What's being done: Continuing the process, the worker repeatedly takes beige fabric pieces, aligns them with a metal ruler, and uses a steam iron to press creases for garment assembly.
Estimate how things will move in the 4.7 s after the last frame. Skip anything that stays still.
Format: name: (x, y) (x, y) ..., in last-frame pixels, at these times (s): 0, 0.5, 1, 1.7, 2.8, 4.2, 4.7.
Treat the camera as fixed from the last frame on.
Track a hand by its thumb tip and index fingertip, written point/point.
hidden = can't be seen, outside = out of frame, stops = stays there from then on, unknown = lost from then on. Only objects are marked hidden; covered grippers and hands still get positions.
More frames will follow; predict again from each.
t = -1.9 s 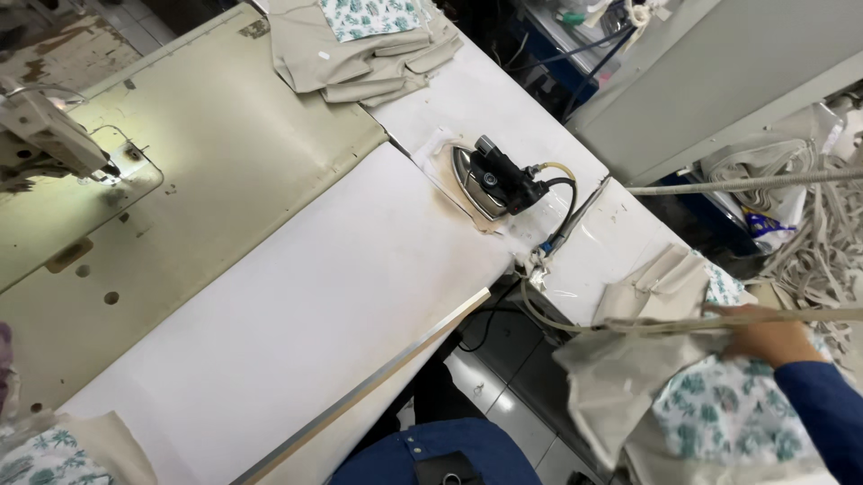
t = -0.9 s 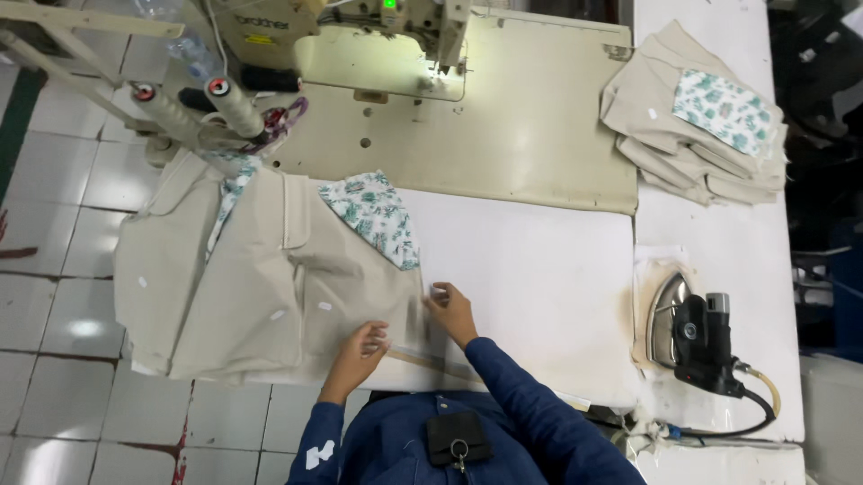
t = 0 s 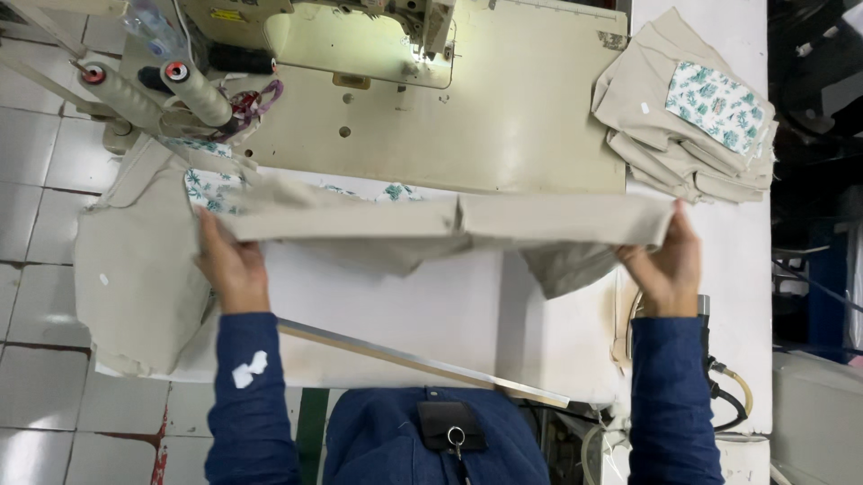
steam iron: (699, 344) (699, 344) (699, 344) (699, 344) (669, 334) (499, 354) (490, 355)
long metal ruler: (418, 364) (418, 364) (430, 376) (421, 304) (434, 307) (430, 312) (426, 313)
beige shorts with leaf-print pockets: (452, 226) (425, 233) (418, 249) stops
left hand: (207, 224)/(213, 223) (243, 307)/(238, 322) (393, 380)/(391, 360) (439, 324)/(436, 310) (535, 345)/(538, 348) (425, 337)/(435, 332) (438, 327)/(433, 330)
right hand: (678, 210)/(658, 205) (579, 309)/(581, 324) (476, 402)/(479, 386) (552, 350)/(552, 337) (694, 298)/(682, 318) (470, 363)/(481, 357) (459, 367)/(474, 367)

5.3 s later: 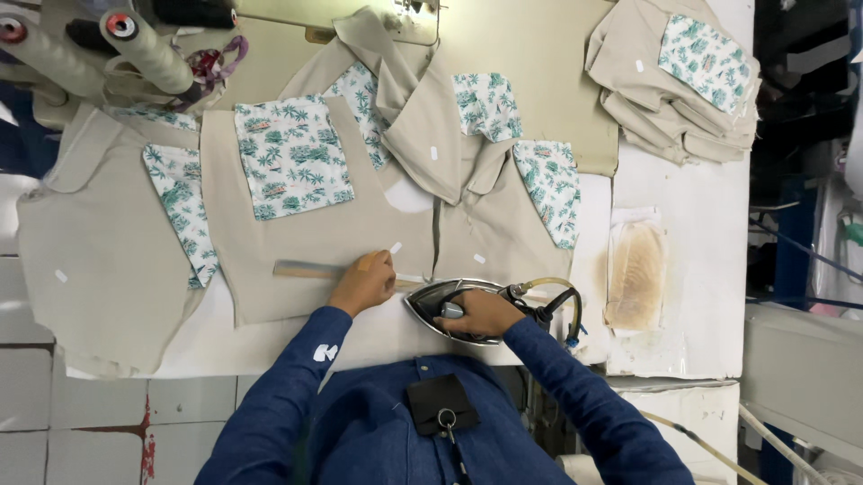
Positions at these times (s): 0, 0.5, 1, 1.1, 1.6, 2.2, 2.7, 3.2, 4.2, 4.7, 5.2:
steam iron: (462, 310) (425, 309) (371, 309) (359, 309) (340, 311) (285, 313) (257, 323) (581, 336) (641, 292) stops
beige shorts with leaf-print pockets: (411, 220) (411, 220) (411, 220) (411, 220) (411, 220) (411, 220) (411, 220) (411, 220) (397, 207) (392, 204) (447, 236)
left hand: (394, 302)/(387, 296) (359, 306)/(351, 306) (300, 313)/(291, 313) (277, 316)/(269, 316) (246, 314)/(237, 320) (147, 365)/(139, 365) (171, 317)/(164, 309) (410, 295)/(412, 283) (282, 131)/(247, 91) (256, 222)/(253, 228) (496, 228)/(494, 233)
right hand: (433, 329)/(450, 325) (395, 338)/(415, 332) (330, 340)/(356, 333) (316, 339)/(343, 330) (297, 348)/(321, 328) (218, 344)/(256, 330) (194, 357)/(244, 348) (587, 304)/(591, 331) (391, 196)/(364, 161) (350, 138)/(343, 145) (461, 359)/(462, 323)

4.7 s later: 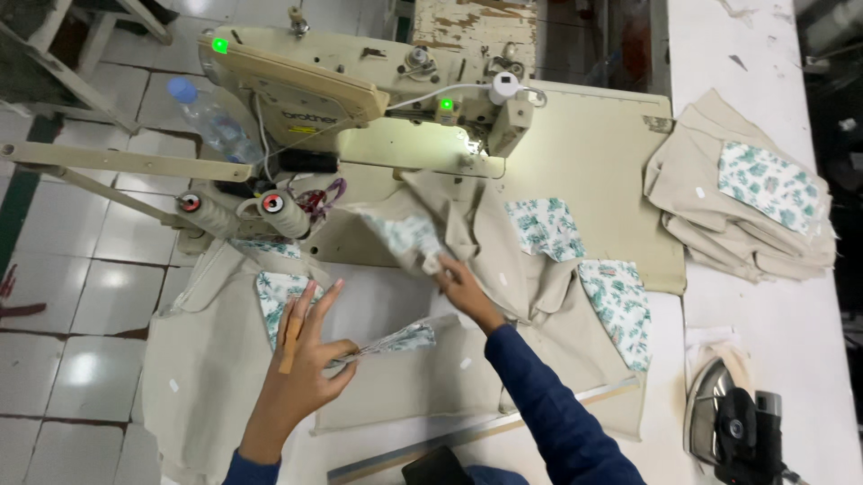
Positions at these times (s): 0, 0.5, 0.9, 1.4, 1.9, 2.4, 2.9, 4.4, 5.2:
long metal ruler: (488, 428) (488, 428) (488, 428) (488, 428) (478, 413) (482, 453) (481, 452) (480, 454) (487, 405)
beige shorts with leaf-print pockets: (472, 330) (523, 361) (576, 365) (484, 437) (487, 331) (487, 331) (483, 338) (475, 359) (475, 359)
left hand: (363, 364)/(360, 369) (576, 362)/(574, 365) (555, 281)/(541, 269) unknown
right hand: (438, 273)/(430, 277) outside/(546, 465) (726, 479)/(724, 469) (787, 462)/(777, 440) (516, 414)/(506, 402) (527, 480)/(510, 455) (635, 356)/(656, 356) (540, 468)/(540, 448) (623, 436)/(623, 425)

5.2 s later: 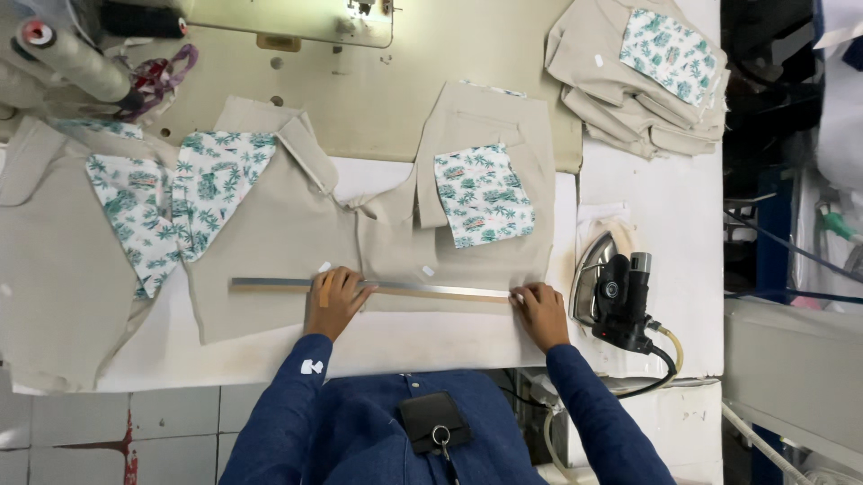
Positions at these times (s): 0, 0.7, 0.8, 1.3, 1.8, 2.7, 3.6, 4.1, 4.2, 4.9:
steam iron: (612, 292) (612, 292) (612, 292) (612, 292) (612, 292) (570, 329) (450, 326) (433, 326) (430, 326) (384, 317)
long metal ruler: (379, 287) (384, 285) (383, 286) (385, 288) (391, 288) (387, 289) (395, 292) (395, 295) (398, 297) (390, 288)
left hand: (377, 296)/(362, 287) (508, 320)/(506, 316) (509, 324)/(508, 316) (516, 317)/(509, 313) (522, 313)/(521, 309) (505, 313)/(507, 308) (380, 315)/(375, 307) (362, 313)/(358, 312) (364, 311)/(359, 311) (325, 314)/(319, 311)
right hand: (513, 305)/(514, 296) (519, 320)/(524, 304) (520, 317)/(525, 303) (529, 317)/(524, 305) (576, 302)/(580, 275) (555, 343)/(572, 347) (422, 347)/(446, 341) (406, 348)/(432, 343) (398, 345)/(424, 340) (353, 348)/(383, 339)

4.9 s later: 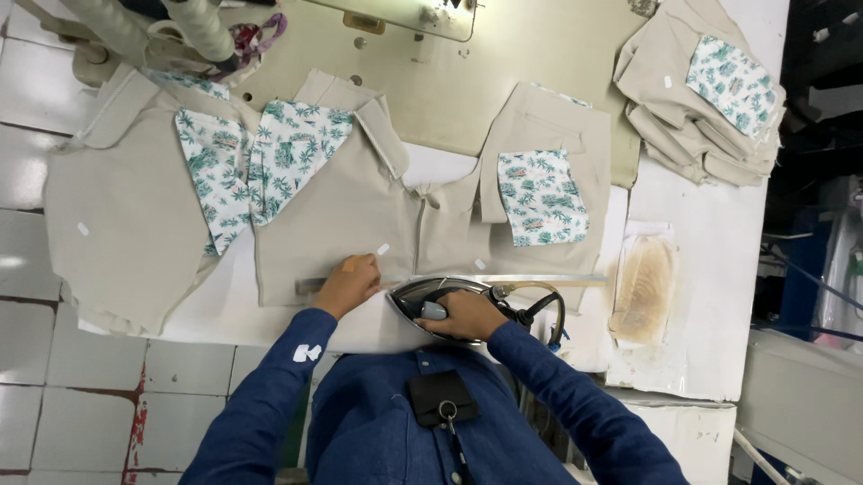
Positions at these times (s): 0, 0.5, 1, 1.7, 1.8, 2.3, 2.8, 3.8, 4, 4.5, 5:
steam iron: (448, 309) (393, 307) (357, 304) (324, 310) (313, 309) (338, 305) (616, 356) (660, 292) stops
long metal ruler: (452, 282) (452, 281) (452, 281) (452, 281) (452, 281) (452, 281) (457, 284) (450, 332) stops
left hand: (380, 298)/(374, 295) (318, 307)/(310, 306) (266, 304)/(260, 305) (201, 341)/(200, 337) (200, 359)/(201, 352) (251, 295)/(245, 277) (409, 293)/(407, 290) (342, 237)/(349, 224) (307, 148)/(313, 129) (319, 139)/(320, 128) (326, 93)/(326, 91)
right hand: (418, 334)/(441, 330) (362, 333)/(389, 326) (320, 331)/(349, 323) (278, 338)/(315, 325) (263, 339)/(299, 324) (282, 331)/(320, 313) (643, 318)/(626, 349) (496, 326)/(506, 308) (521, 260)/(533, 213) (536, 183)/(539, 159) (571, 140)/(574, 130)

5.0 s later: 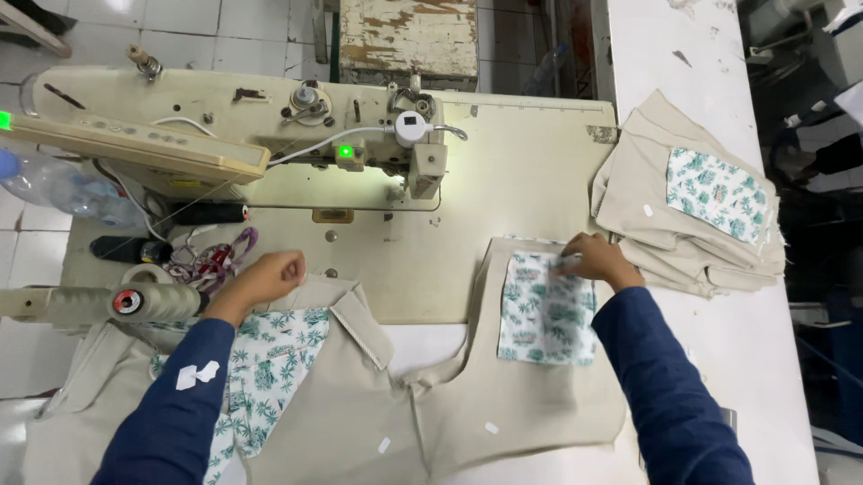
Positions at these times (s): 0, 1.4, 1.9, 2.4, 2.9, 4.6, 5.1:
steam iron: (725, 423) (725, 423) (725, 423) (689, 429) (600, 483) (704, 471) (704, 471)
beige shorts with leaf-print pockets: (415, 411) (398, 453) (391, 451) (423, 407) (417, 400) (500, 419) outside
left hand: (301, 293)/(301, 289) outside outside (341, 482)/(323, 468) outside/(314, 483) (259, 467)/(248, 458) unknown
right hand: (561, 284)/(563, 268) outside/(473, 463) outside (674, 430)/(727, 433) (597, 472)/outside (533, 474)/outside outside

